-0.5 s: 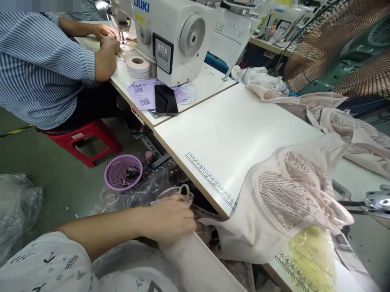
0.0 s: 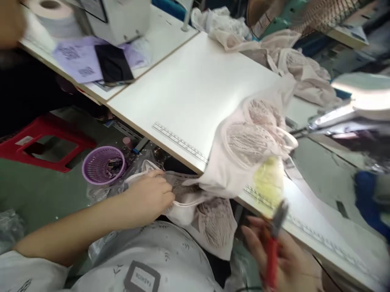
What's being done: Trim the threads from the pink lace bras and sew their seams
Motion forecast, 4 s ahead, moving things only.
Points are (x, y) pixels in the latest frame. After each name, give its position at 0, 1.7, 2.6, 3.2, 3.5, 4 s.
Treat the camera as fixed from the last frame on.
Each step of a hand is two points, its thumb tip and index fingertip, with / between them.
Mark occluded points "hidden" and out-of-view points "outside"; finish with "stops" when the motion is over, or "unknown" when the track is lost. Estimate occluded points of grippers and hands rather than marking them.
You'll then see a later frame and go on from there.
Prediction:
red and yellow handled scissors: (273, 242) (204, 230) (207, 234) (203, 237) (212, 231) (189, 213)
pink lace bra: (189, 207) (173, 212) (188, 207) (190, 210) (183, 210) (167, 202)
left hand: (166, 200)/(164, 207) (160, 200)/(158, 200) (171, 199)/(178, 206) (173, 201)/(181, 209) (165, 198)/(174, 206) (145, 187)/(143, 190)
right hand: (236, 232)/(237, 223) (193, 226)/(199, 232) (200, 242)/(217, 244) (190, 252)/(212, 252) (197, 231)/(206, 225) (181, 214)/(189, 214)

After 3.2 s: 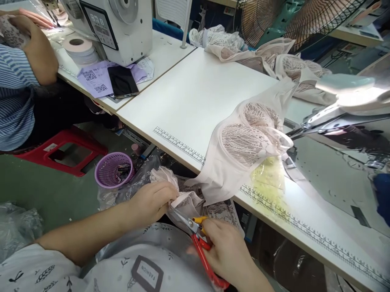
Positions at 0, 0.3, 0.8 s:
red and yellow handled scissors: (198, 232) (206, 226) (185, 208)
pink lace bra: (185, 204) (178, 204) (163, 196)
left hand: (169, 196)/(177, 203) (162, 192)/(169, 199) (144, 181)/(142, 183)
right hand: (185, 245)/(207, 247) (192, 225)/(201, 220) (177, 209)/(185, 209)

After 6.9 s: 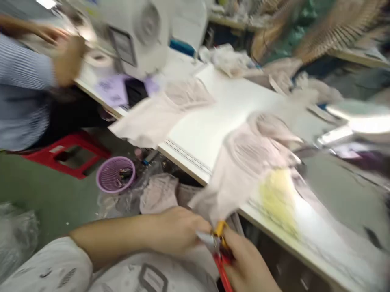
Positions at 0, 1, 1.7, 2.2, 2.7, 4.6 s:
red and yellow handled scissors: (219, 245) (218, 211) (219, 210) (235, 218) (218, 261) hidden
pink lace bra: (183, 207) (213, 241) (215, 244) (215, 244) (208, 226) (210, 229)
left hand: (199, 245)/(202, 243) (206, 223)/(194, 221) (211, 228)/(198, 224) (204, 220)/(197, 225) (204, 215)/(195, 220) (197, 225)/(188, 227)
right hand: (216, 254)/(220, 259) (223, 230)/(232, 226) (221, 230)/(234, 228) (231, 230)/(240, 231) (209, 268)/(227, 273) unknown

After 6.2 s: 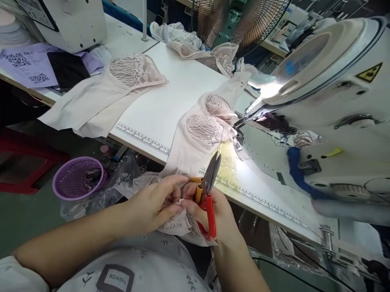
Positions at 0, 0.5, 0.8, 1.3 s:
red and yellow handled scissors: (207, 193) (197, 192) (191, 225) (188, 225)
pink lace bra: (182, 221) (172, 221) (166, 222) (163, 220)
left hand: (176, 204)/(188, 181) (175, 203)/(166, 211) (172, 205)/(165, 208) (170, 205)/(164, 206)
right hand: (181, 204)/(186, 198) (180, 200)/(183, 196) (193, 243)/(189, 234) (177, 243)/(193, 234)

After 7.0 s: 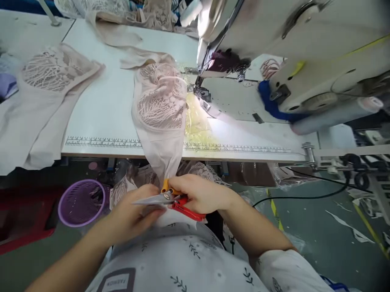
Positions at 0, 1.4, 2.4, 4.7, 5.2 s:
red and yellow handled scissors: (171, 199) (159, 186) (178, 211) hidden (175, 202)
pink lace bra: (168, 217) (162, 207) (161, 199) hidden (134, 203)
left hand: (158, 206)/(163, 204) (162, 197)/(157, 201) (151, 189)/(147, 198) unknown
right hand: (175, 205)/(171, 202) (172, 193)/(174, 187) (168, 223)/(183, 215) unknown

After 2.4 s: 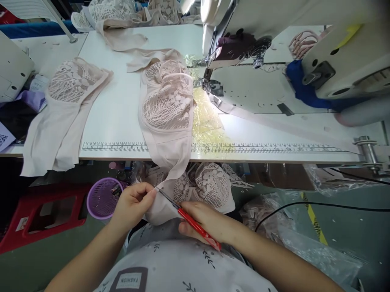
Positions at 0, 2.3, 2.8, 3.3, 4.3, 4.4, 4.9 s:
red and yellow handled scissors: (186, 216) hidden (183, 206) (189, 213) (206, 229) (205, 226) (200, 216)
pink lace bra: (168, 203) hidden (143, 205) (144, 213) (158, 218) (157, 218) (144, 227)

